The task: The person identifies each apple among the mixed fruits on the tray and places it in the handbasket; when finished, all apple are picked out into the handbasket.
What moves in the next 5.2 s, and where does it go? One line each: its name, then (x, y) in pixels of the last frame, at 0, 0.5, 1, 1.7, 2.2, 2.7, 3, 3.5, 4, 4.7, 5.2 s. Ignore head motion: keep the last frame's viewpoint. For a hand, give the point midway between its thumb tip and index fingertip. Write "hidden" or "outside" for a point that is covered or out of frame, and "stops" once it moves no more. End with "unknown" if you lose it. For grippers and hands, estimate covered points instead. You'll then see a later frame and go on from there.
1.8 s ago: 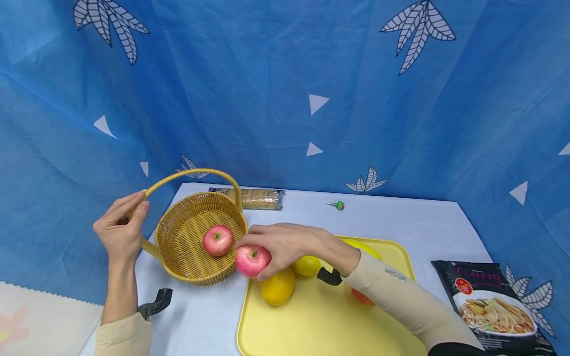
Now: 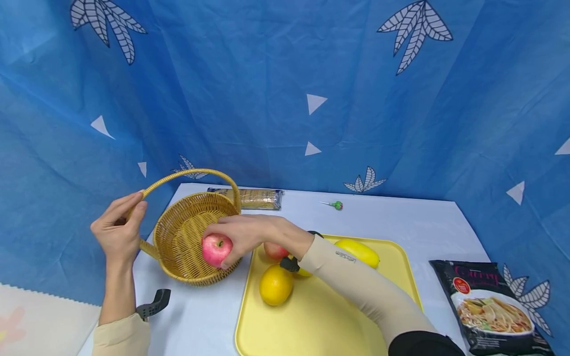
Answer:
pink-red apple: (216, 250) (208, 253) (203, 255) (205, 259) (211, 255) (214, 253) stops
right hand: (208, 257) (199, 261) (195, 262) (196, 265) (203, 260) (207, 256) (208, 256) (207, 256) (207, 255) (207, 252) (208, 250)

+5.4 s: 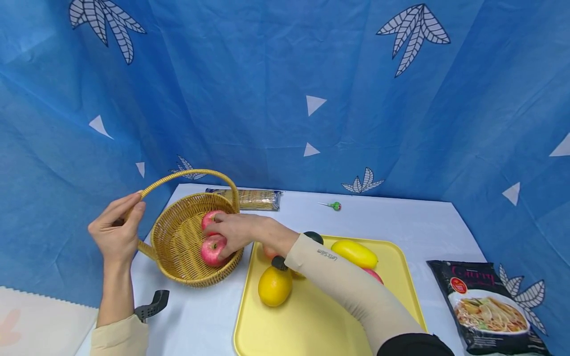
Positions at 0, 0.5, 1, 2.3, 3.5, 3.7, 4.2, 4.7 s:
right hand: (207, 249) (220, 243) (239, 246) (266, 246) (268, 251) stops

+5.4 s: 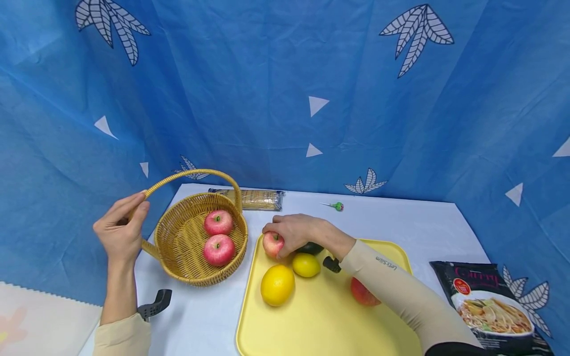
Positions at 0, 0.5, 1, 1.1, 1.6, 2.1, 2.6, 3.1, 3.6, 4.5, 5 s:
red and pale yellow apple: (273, 244) (270, 244) (264, 244) (262, 244) (258, 245) (252, 244) (240, 246) (225, 251) (212, 254) (195, 262) (192, 262)
right hand: (269, 249) (264, 249) (258, 250) (256, 251) (251, 251) (244, 251) (233, 251) (216, 256) (204, 260) (187, 268) (183, 268)

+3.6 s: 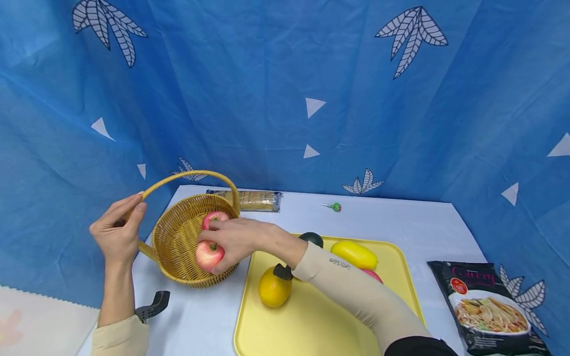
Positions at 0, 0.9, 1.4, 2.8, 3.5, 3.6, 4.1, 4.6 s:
red and pale yellow apple: (209, 255) (193, 263) (190, 263) (205, 261) stops
right hand: (201, 261) (184, 269) (181, 269) (196, 264) stops

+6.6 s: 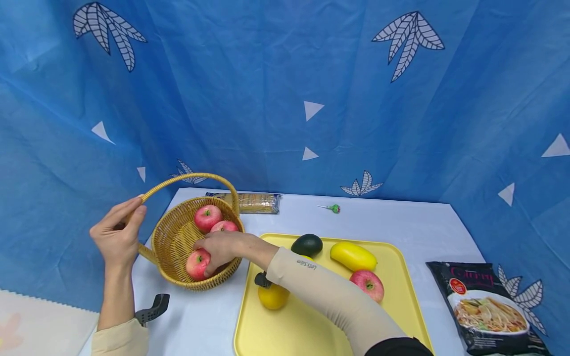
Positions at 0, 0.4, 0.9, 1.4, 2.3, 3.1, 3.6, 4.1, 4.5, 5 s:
right hand: (195, 265) (194, 263) (194, 261) (196, 257) (239, 260) (291, 263) (322, 269) (356, 277) (362, 287) (360, 292)

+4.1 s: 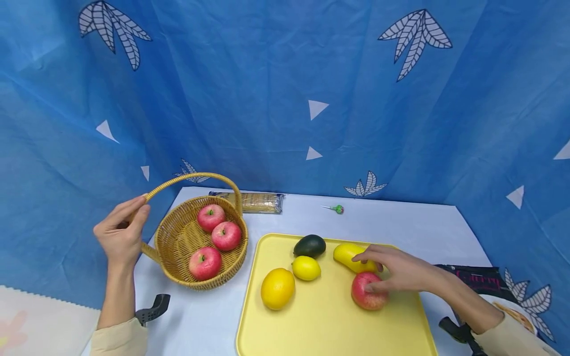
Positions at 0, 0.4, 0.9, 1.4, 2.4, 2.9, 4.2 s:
large red apple: (369, 291) (370, 292) (368, 293) (368, 291) (369, 290) (365, 291) (326, 258)
right hand: (360, 279) (366, 289) (364, 294) (364, 294) (364, 295) (362, 293) (323, 261)

